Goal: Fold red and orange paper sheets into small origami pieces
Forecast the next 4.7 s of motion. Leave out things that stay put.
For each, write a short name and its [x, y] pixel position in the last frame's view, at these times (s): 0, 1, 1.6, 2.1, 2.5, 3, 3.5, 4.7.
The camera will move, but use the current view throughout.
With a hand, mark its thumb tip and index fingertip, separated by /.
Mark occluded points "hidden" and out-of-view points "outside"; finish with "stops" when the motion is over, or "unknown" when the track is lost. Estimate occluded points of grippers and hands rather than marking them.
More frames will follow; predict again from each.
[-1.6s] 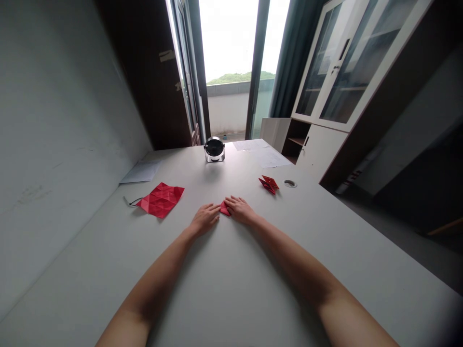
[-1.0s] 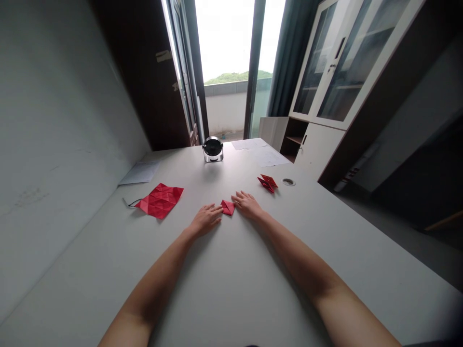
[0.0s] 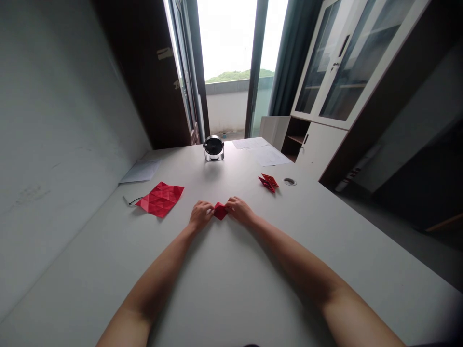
right hand: [226, 208]/[225, 211] [222, 211]/[226, 207] [228, 204]/[230, 205] [226, 207]/[229, 208] [225, 207]/[227, 208] [225, 209]/[222, 206] [226, 203]/[224, 198] [225, 200]/[223, 199]

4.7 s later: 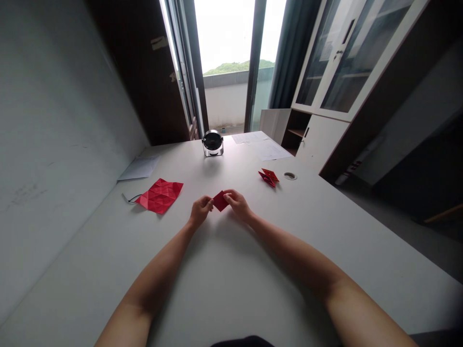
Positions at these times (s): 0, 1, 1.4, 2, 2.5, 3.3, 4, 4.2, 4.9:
small red origami piece: [221, 200] [219, 193] [217, 192] [215, 190] [215, 190] [218, 196] [217, 197] [218, 200] [218, 202]
right hand: [225, 196]/[223, 195] [222, 201]/[221, 200] [223, 200]/[225, 202] [224, 198]/[225, 199] [224, 197]/[226, 200] [226, 199]/[226, 197] [223, 199]/[223, 196] [222, 201]/[223, 200] [220, 202]/[221, 205]

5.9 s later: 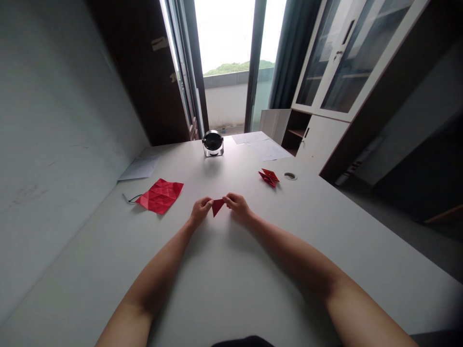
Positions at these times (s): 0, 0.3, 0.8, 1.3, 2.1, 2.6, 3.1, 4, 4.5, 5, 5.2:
right hand: [224, 198]/[227, 204] [226, 196]/[228, 202] [221, 201]/[222, 204] [222, 202]/[221, 202] [223, 200]/[220, 196] [221, 202]/[222, 205] stops

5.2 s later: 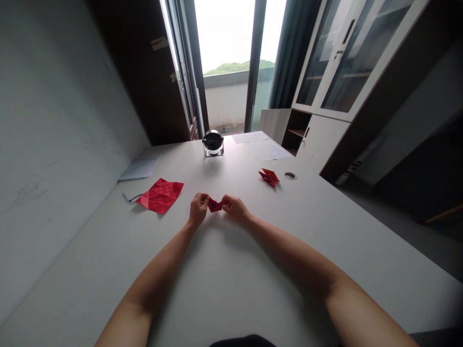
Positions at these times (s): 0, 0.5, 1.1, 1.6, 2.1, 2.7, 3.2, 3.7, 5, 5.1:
small red origami piece: [214, 205] [214, 206] [214, 201] [215, 202] [218, 203] [219, 205] [220, 205] [220, 205] [224, 200] [223, 199]
left hand: [209, 198]/[210, 199] [209, 198]/[209, 199] [205, 196]/[206, 199] [208, 197]/[211, 198] [212, 201]/[217, 201] [218, 208]/[219, 208] [218, 206]/[217, 208] [217, 206]/[215, 208] [219, 205]/[219, 210] [218, 205]/[219, 210]
right hand: [225, 207]/[223, 207] [222, 209]/[220, 209] [221, 204]/[224, 207] [220, 206]/[221, 207] [221, 204]/[222, 204] [221, 206]/[221, 208] [221, 206]/[222, 207] [222, 206]/[224, 208] [232, 190]/[234, 200] [233, 189]/[233, 197]

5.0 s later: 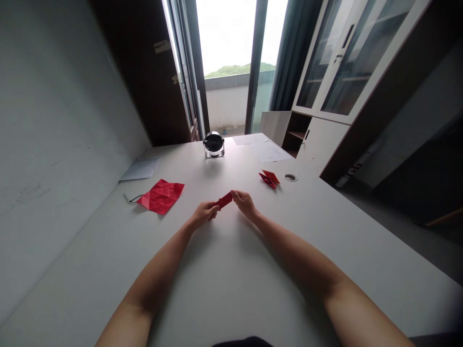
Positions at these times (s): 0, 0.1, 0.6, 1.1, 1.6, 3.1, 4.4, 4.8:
small red origami piece: [224, 200] [224, 200] [221, 201] [216, 198] [252, 182] [261, 182] stops
creased red paper sheet: [161, 196] [161, 196] [161, 196] [161, 196] [161, 196] [214, 197] [217, 206] [219, 203]
left hand: [220, 206]/[220, 211] [219, 206]/[220, 211] [215, 206]/[216, 208] [204, 197]/[205, 197] [206, 200]/[208, 200] [217, 211]/[220, 210] [204, 204]/[205, 202] [203, 197]/[203, 199]
right hand: [233, 191]/[235, 201] [233, 190]/[234, 198] [230, 197]/[230, 198] [231, 199]/[230, 201] [259, 187]/[259, 186] [241, 193]/[237, 192] [230, 202]/[229, 202] [233, 194]/[232, 196]

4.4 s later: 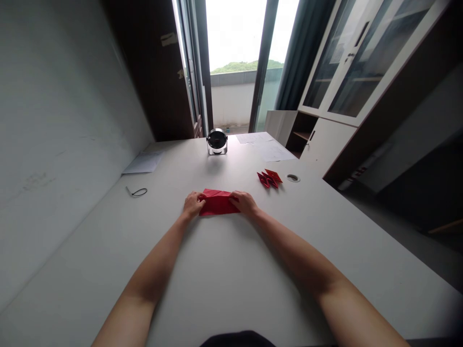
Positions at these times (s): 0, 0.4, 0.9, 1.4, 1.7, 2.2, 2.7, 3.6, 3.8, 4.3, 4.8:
left hand: [205, 200]/[206, 198] [204, 193]/[205, 195] [213, 204]/[214, 198] [218, 208]/[219, 198] [218, 207]/[217, 197] [210, 201]/[209, 193] [217, 206]/[214, 196] [209, 201]/[210, 185] [215, 203]/[218, 195] [223, 214]/[224, 199] [219, 209]/[219, 197]
right hand: [231, 199]/[230, 199] [234, 191]/[233, 193] [229, 200]/[224, 193] [219, 211]/[218, 198] [229, 202]/[230, 192] [224, 206]/[219, 199] [225, 204]/[224, 194] [225, 204]/[225, 194] [226, 204]/[225, 195] [227, 201]/[223, 194] [231, 196]/[228, 192]

